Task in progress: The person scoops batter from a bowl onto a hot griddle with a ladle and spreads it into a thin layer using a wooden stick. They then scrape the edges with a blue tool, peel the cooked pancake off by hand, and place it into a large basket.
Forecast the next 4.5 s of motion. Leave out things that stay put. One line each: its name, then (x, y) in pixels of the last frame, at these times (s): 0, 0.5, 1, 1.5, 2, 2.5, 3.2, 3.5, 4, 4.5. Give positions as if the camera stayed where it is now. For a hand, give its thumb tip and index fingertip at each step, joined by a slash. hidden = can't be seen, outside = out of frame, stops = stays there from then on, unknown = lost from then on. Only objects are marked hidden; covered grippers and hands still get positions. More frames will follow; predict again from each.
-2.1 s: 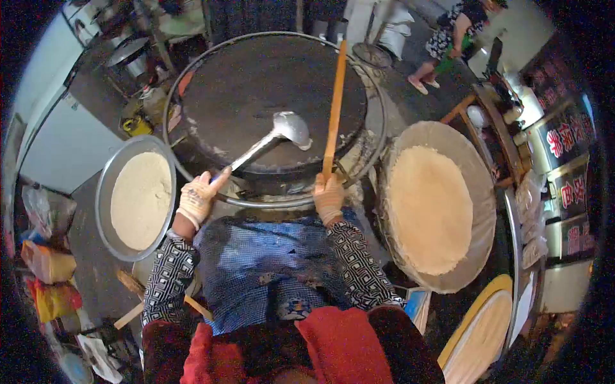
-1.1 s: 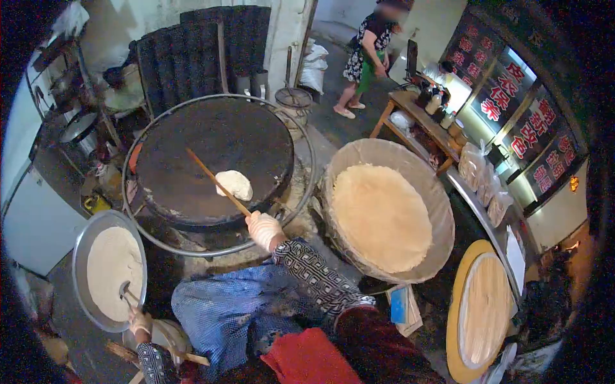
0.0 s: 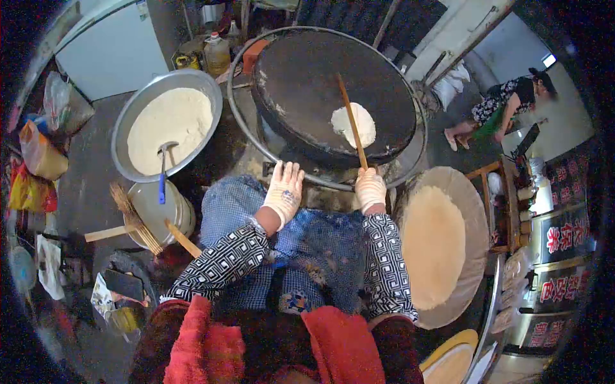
long flat wooden stick: (352, 123) (360, 126) (362, 127) (348, 129) (350, 128) (371, 149) (353, 145) (362, 144) (354, 129) (371, 136)
round rotating griddle with metal ring: (333, 96) (333, 97) (333, 96) (334, 99) (337, 97) stops
left hand: (297, 189)/(298, 171) (290, 182)/(293, 165) (276, 171)/(278, 156) (275, 169)/(279, 145) (269, 166)/(270, 148) (258, 169)/(261, 147) (284, 198)/(285, 174) (274, 185)/(271, 163) (267, 173)/(263, 149) (283, 193)/(282, 171)
right hand: (360, 170)/(366, 176) (368, 175)/(375, 181) (369, 172)/(377, 179) (369, 173)/(376, 177) (360, 178)/(367, 183) (373, 188)/(372, 191) (365, 185)/(367, 192) (365, 183)/(370, 188) (359, 183)/(364, 188) (375, 182)/(380, 188)

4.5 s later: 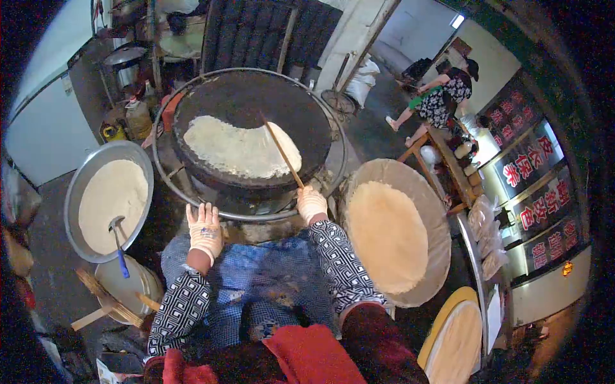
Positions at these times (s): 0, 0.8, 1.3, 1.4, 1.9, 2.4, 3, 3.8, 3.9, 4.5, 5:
long flat wooden stick: (283, 152) (295, 157) (289, 162) (299, 153) (302, 155) (273, 164) (298, 162) (303, 156) (276, 169) (278, 167) (306, 151)
round rotating griddle with metal ring: (252, 130) (260, 137) (260, 138) (261, 138) (267, 138) (264, 139) (265, 133) (256, 147) (260, 149) stops
left hand: (219, 226)/(212, 207) (245, 237)/(236, 217) (225, 229)/(219, 211) (222, 228)/(215, 210) (245, 232)/(236, 213) (228, 227)/(222, 209) (201, 212)/(198, 197) (237, 229)/(233, 215) (235, 228)/(231, 213) (213, 219)/(209, 203) (259, 235)/(252, 219)
right hand: (299, 191)/(307, 195) (312, 195)/(318, 199) (312, 199)/(319, 201) (318, 192)/(324, 194) (322, 195)/(327, 198) (306, 206)/(314, 205) (318, 202)/(325, 203) (322, 195)/(330, 201) (316, 203)/(323, 208) (318, 206)/(326, 205) (329, 190)/(335, 190)

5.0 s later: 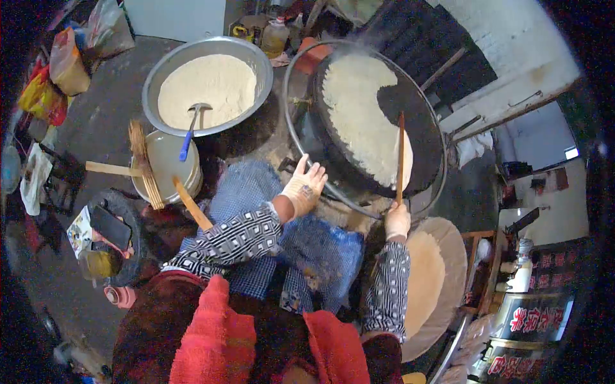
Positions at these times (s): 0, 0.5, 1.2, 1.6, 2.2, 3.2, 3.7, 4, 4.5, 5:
long flat wooden stick: (401, 159) (403, 169) (401, 163) (375, 152) (386, 152) (390, 162) (392, 160) (377, 156) (404, 167) (401, 168)
round rotating griddle with metal ring: (377, 125) (373, 121) (378, 122) (379, 124) (378, 124) (394, 133) (400, 135) (389, 129) (380, 126) (373, 125)
left hand: (318, 193)/(322, 175) (305, 171)/(311, 159) (316, 192)/(323, 175) (310, 178)/(313, 162) (297, 157)/(302, 140) (298, 163)/(307, 145) (319, 177)/(325, 157) (313, 191)/(322, 169) (303, 168)/(309, 153) (316, 178)/(322, 165)
right hand: (395, 204)/(399, 208) (396, 204)/(400, 209) (393, 207)/(396, 214) (378, 210)/(382, 216) (388, 209)/(394, 212) (387, 210)/(389, 214) (391, 209)/(392, 213) (386, 208)/(388, 212) (398, 208)/(400, 216) (393, 212)/(395, 220)

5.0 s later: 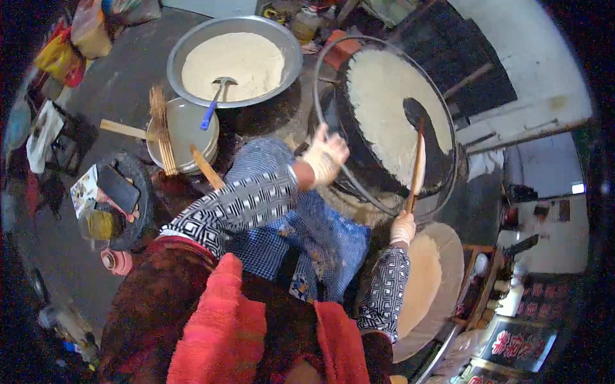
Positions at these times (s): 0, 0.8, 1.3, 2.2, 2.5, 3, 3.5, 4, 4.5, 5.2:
long flat wooden stick: (417, 167) (408, 157) (417, 174) (418, 166) (415, 168) (395, 149) (414, 161) (410, 162) (397, 148) (394, 159)
left hand: (334, 161)/(341, 150) (323, 145)/(330, 134) (333, 172)/(342, 157) (315, 134)/(323, 118) (328, 164)/(336, 143) (319, 133)/(327, 122) (338, 176)/(346, 166) (326, 156)/(333, 140) (322, 141)/(332, 122) (322, 144)/(328, 127)
right hand: (403, 209)/(404, 218) (402, 203)/(406, 210) (404, 211)/(405, 219) (406, 204)/(406, 212) (402, 208)/(403, 216) (392, 203)/(395, 211) (403, 202)/(405, 209) (398, 207)/(399, 216) (388, 207)/(389, 214) (391, 216)/(395, 222)

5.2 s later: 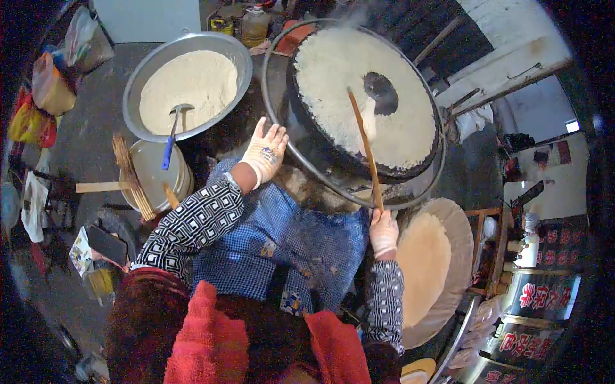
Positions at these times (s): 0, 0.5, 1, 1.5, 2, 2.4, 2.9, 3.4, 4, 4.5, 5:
long flat wooden stick: (367, 149) (369, 134) (364, 129) (386, 136) (369, 129) (393, 130) (385, 129) (397, 132) (411, 151) (381, 156) (375, 145)
round rotating griddle with metal ring: (365, 102) (366, 100) (366, 100) (371, 102) (368, 100) (368, 104) (369, 99) (378, 102) (390, 122) (371, 122) (362, 125)
left hand: (283, 155)/(284, 135) (268, 131)/(274, 111) (302, 181)/(310, 162) (286, 162)/(294, 143) (287, 132)/(292, 113) (293, 166)/(299, 149) (264, 116)/(271, 102) (296, 170)/(304, 148) (282, 135)/(286, 114) (272, 163)/(272, 157) (255, 122)/(253, 119)
right hand: (376, 211)/(382, 216) (383, 193)/(389, 198) (380, 188)/(388, 192) (390, 186)/(396, 191) (386, 186)/(392, 190) (398, 184)/(404, 189) (395, 186)/(400, 192) (399, 181)/(404, 186) (411, 195)/(414, 200) (396, 207)/(397, 211) (374, 190)/(377, 184)

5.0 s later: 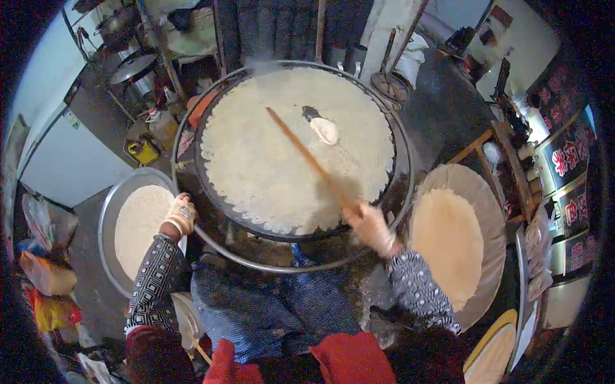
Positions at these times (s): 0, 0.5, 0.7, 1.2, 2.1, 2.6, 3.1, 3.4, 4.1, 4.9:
metal ladle with blue handle: (141, 274) (141, 274) (141, 274) (141, 274) (134, 258) (285, 178) (206, 216) (145, 261) stops
long flat wooden stick: (314, 162) (343, 177) (326, 177) (290, 186) (303, 203) (309, 224) (334, 205) (343, 201) (271, 193) (282, 196)
left hand: (191, 220)/(189, 218) (216, 250)/(212, 246) (283, 277)/(281, 274) (183, 286)/(160, 269) (156, 301)/(137, 284) (295, 227)/(280, 200) (208, 255)/(217, 254) (147, 281)/(153, 283) (203, 240)/(199, 220) (314, 318)/(310, 301)
right hand: (349, 211)/(348, 202) (354, 228)/(351, 217) (337, 225)/(335, 213) (299, 234)/(297, 220) (310, 257)/(306, 241) (312, 281)/(304, 265) (356, 268)/(351, 253) (376, 262)/(366, 245) (302, 251)/(298, 238) (305, 262)/(304, 246)

